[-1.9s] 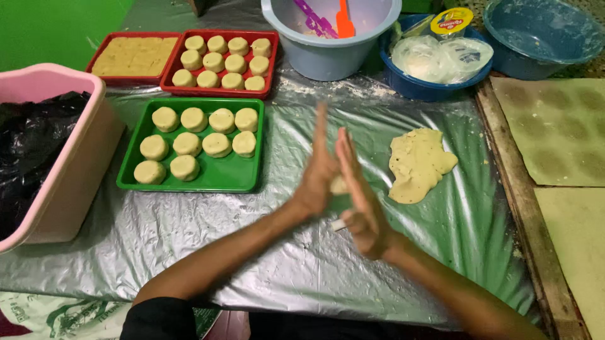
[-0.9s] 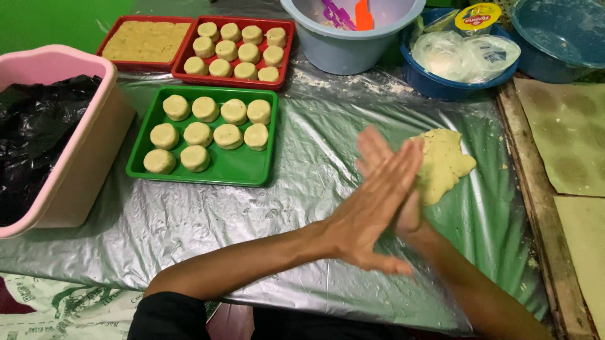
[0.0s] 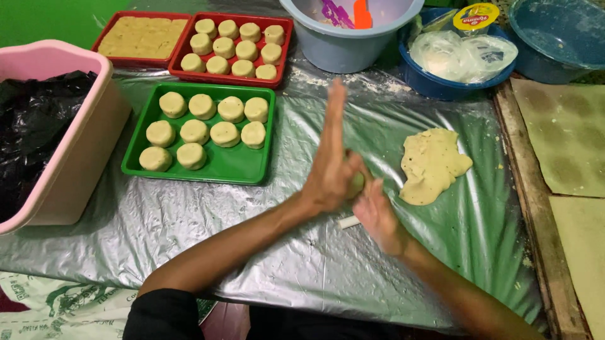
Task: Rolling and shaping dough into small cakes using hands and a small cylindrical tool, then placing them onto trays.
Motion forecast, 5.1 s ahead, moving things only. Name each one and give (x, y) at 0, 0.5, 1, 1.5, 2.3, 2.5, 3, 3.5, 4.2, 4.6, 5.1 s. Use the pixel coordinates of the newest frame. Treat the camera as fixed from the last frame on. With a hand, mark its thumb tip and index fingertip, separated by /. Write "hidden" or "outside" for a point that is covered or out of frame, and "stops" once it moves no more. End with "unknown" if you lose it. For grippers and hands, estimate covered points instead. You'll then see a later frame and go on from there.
round dough cake: (355, 182) (360, 174) (364, 167) (374, 161) (371, 180) (378, 177) (377, 181) (376, 177) (375, 180) (372, 180) (368, 176)
left hand: (356, 158)/(337, 85) (414, 267)/(417, 157) (382, 144)/(362, 123) (381, 161)/(377, 160) (384, 184)/(371, 145) (384, 183)/(370, 149) (381, 175)/(369, 138) (387, 188)/(374, 144) (379, 173)/(372, 142) (385, 189)/(376, 150) (382, 186)/(373, 145)
right hand: (380, 179)/(348, 149) (420, 157)/(388, 127) (362, 199)/(363, 141) (358, 173)/(380, 146) (347, 190)/(353, 162) (357, 177)/(365, 169) (351, 183)/(357, 167) (357, 188)/(361, 167) (353, 195)/(357, 172) (358, 198)/(358, 177) (357, 197)/(351, 165)

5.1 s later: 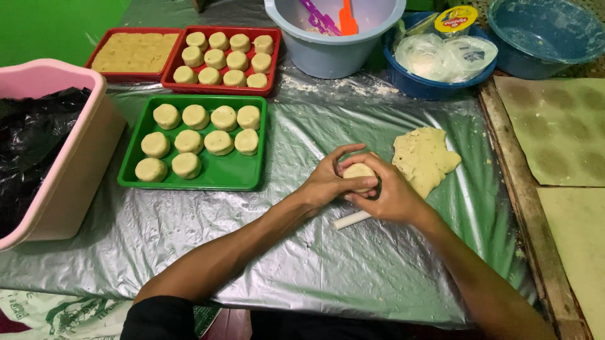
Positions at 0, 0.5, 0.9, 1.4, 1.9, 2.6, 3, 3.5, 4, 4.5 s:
round dough cake: (359, 177) (358, 178) (358, 174) (355, 176) (366, 182) (358, 177) (354, 177) (350, 176) (350, 178) (391, 138)
left hand: (373, 186)/(363, 146) (374, 181)/(371, 153) (368, 172)/(364, 148) (371, 183)/(364, 147) (372, 184)/(358, 143) (368, 173)/(355, 147) (372, 182)/(374, 177) (376, 197)/(372, 181) (368, 195)/(366, 183) (364, 176)/(372, 169)
right hand: (350, 198)/(342, 167) (350, 199)/(343, 169) (352, 191)/(342, 165) (359, 193)/(340, 165) (347, 192)/(347, 173) (352, 193)/(346, 162) (349, 191)/(344, 165) (348, 191)/(337, 162) (348, 189)/(335, 168) (381, 146)/(380, 126)

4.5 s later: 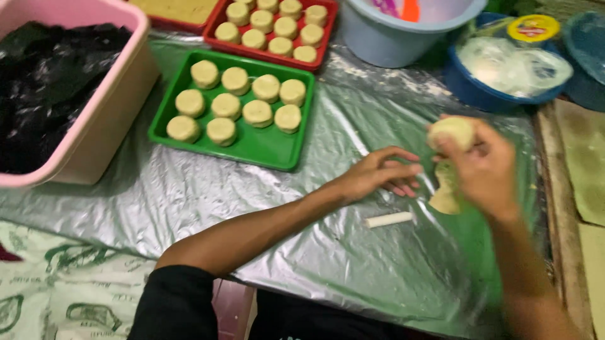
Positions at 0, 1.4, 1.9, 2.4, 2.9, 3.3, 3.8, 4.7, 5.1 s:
round dough cake: (451, 135) (256, 140) (261, 132) stops
large lump of dough: (447, 189) (447, 189) (447, 189) (447, 189) (470, 162) (472, 163) (500, 160) (449, 173) (462, 170)
left hand: (413, 170)/(418, 163) (401, 203)/(398, 203) (418, 199)/(426, 177) (416, 195)/(425, 170) (413, 195)/(423, 174) (416, 196)/(424, 174) (416, 190)/(423, 166) (417, 194)/(418, 183) (416, 192)/(419, 175)
right hand: (441, 141)/(444, 119) (263, 157)/(244, 135) (465, 112)/(459, 94) (467, 123)/(477, 128) (460, 122)/(480, 126) (461, 115)/(474, 127) (540, 98)/(528, 129) (455, 119)/(461, 139) (484, 119)/(473, 140)

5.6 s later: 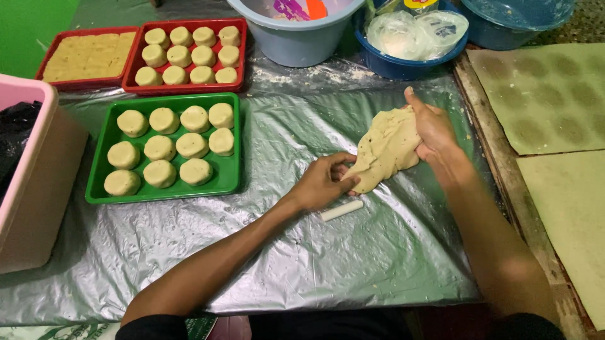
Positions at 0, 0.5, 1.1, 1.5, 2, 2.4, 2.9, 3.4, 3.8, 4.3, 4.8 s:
large lump of dough: (388, 148) (385, 145) (365, 156) (363, 152) (375, 146) stops
small piece of dough: hidden hidden hidden hidden hidden hidden (420, 119) (414, 102) (391, 127) (333, 141) (311, 145)
left hand: (354, 182)/(358, 162) (373, 185)/(359, 153) (364, 177)/(355, 154) (361, 170)/(355, 153) (362, 185)/(341, 147) (351, 176)/(346, 142) (345, 161)/(349, 152) (340, 151)/(339, 143) (330, 137)/(333, 131) (317, 128)/(327, 133) (331, 133)/(331, 138)
right hand: (411, 88)/(407, 112) (405, 83)/(406, 111) (397, 89)/(401, 124) (386, 132)/(378, 126) (369, 137)/(386, 145) (375, 136)/(389, 143) (393, 106)/(419, 138) (403, 108)/(406, 80) (386, 114)/(373, 110) (340, 156)/(331, 121) (322, 164)/(325, 134)

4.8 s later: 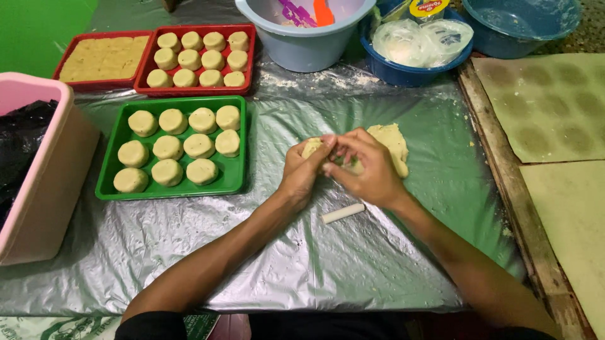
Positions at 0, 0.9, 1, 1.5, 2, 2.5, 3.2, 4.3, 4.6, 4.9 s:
small piece of dough: (315, 149) (313, 150) (315, 152) (309, 151) (330, 161) (349, 169) (326, 173) (323, 161) (328, 154) (315, 149)
left hand: (334, 137)/(334, 142) (329, 147)/(328, 134) (330, 151)/(335, 135) (327, 131)/(323, 167) (332, 137)/(339, 139) (314, 137)/(356, 150) (311, 135)/(343, 125) (347, 167)/(338, 176) (330, 141)/(347, 136) (334, 139)/(336, 138)
right hand: (325, 168)/(328, 139) (347, 151)/(342, 139) (347, 152)/(341, 141) (350, 149)/(343, 144) (340, 150)/(342, 128) (326, 153)/(324, 148) (327, 176)/(316, 167) (352, 154)/(350, 124) (350, 151)/(348, 130) (355, 144)/(350, 130)

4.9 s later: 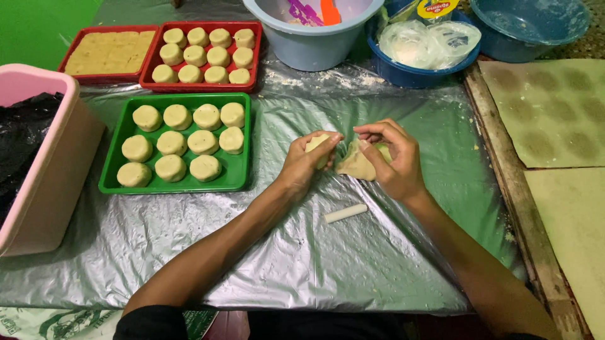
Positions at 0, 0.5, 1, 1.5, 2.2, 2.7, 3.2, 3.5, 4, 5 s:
small piece of dough: (319, 146) (316, 147) (328, 160) (332, 163) (326, 157) (329, 160) (328, 154) (325, 154) (326, 159) (319, 145)
left hand: (338, 137)/(340, 136) (343, 140)/(335, 154) (342, 166)/(335, 169) (336, 165)/(331, 173) (347, 158)/(328, 172) (336, 150)/(340, 167) (341, 155)/(340, 146) (339, 152)/(343, 146) (338, 161)/(341, 159) (332, 136)/(326, 125)
right hand: (359, 143)/(354, 128) (361, 141)/(352, 141) (336, 163)/(334, 150) (334, 163)/(333, 156) (365, 136)/(361, 126) (373, 154)/(373, 145) (373, 166)/(376, 159) (370, 172)/(373, 153) (365, 161)/(373, 130) (352, 158)/(345, 124)

